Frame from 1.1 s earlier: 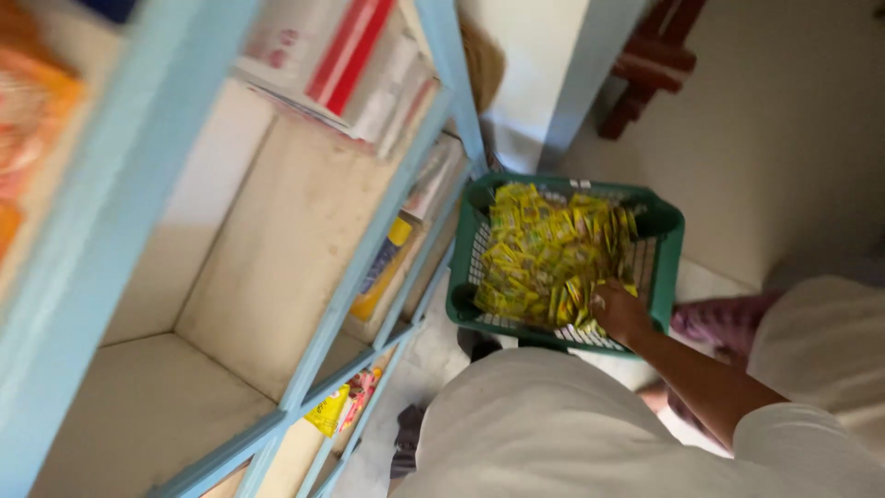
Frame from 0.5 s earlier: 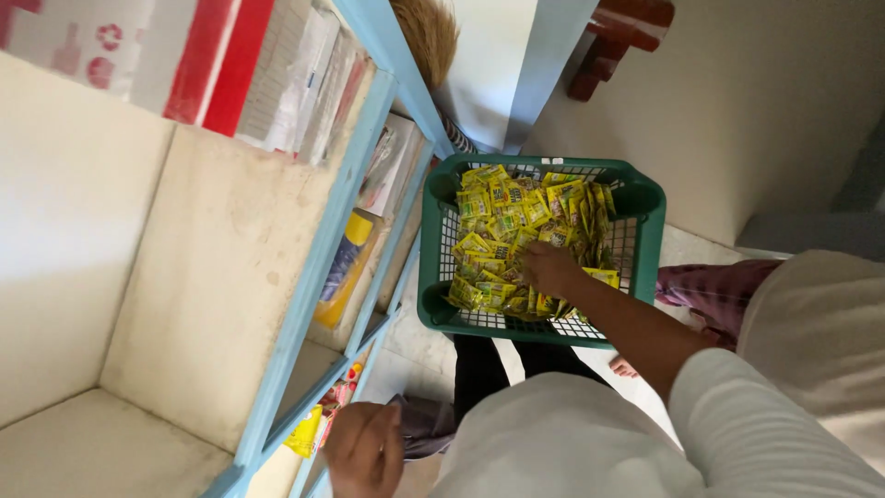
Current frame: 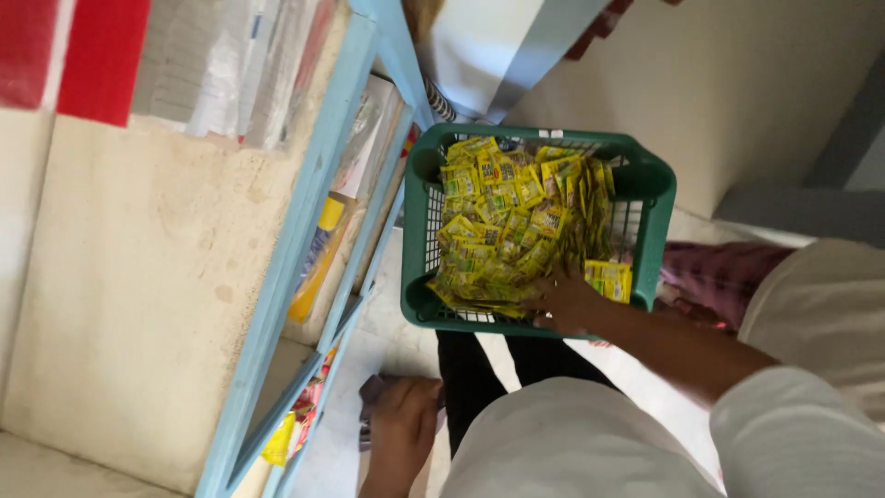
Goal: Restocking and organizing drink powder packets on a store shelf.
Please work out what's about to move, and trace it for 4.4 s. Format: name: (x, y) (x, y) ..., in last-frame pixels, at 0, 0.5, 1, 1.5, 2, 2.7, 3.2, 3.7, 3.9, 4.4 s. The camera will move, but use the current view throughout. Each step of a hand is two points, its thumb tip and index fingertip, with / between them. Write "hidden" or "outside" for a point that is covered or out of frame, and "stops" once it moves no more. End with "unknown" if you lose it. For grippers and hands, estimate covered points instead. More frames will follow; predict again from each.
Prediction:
green plastic basket: (535, 232) (535, 232) (535, 232) (535, 232) (557, 249) (551, 253) (543, 243) stops
bunch of yellow sachets: (523, 228) (538, 216) (540, 210) (535, 225) (541, 238) (537, 239) (544, 221) (531, 227) stops
left hand: (431, 398)/(438, 383) (458, 377)/(466, 361) (459, 376)/(468, 361) (460, 364)/(469, 350) (449, 339)/(449, 318) (437, 328)/(440, 307) stops
right hand: (534, 325)/(523, 302) (554, 323)/(550, 306) (466, 263)/(459, 223) (519, 320)/(511, 310) (571, 281)/(615, 261) (582, 265)/(614, 247) (462, 296)/(471, 258) (529, 256)/(567, 239) (483, 283)/(502, 243) (474, 322)/(463, 286)

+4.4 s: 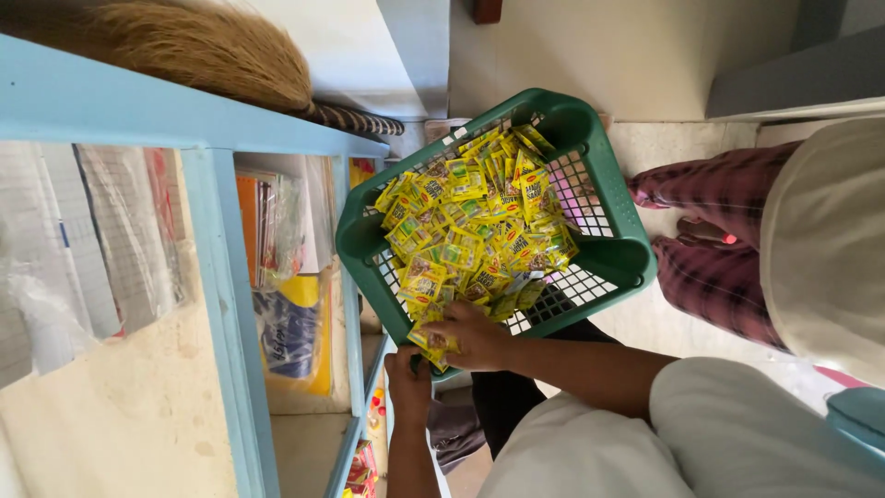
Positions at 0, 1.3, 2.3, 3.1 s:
blue and white Nestea packet: hidden (545, 225) (436, 260) (410, 231)
right hand: (452, 349)/(426, 320) (537, 269)/(537, 255) (466, 288)/(461, 278) (530, 224)/(529, 223)

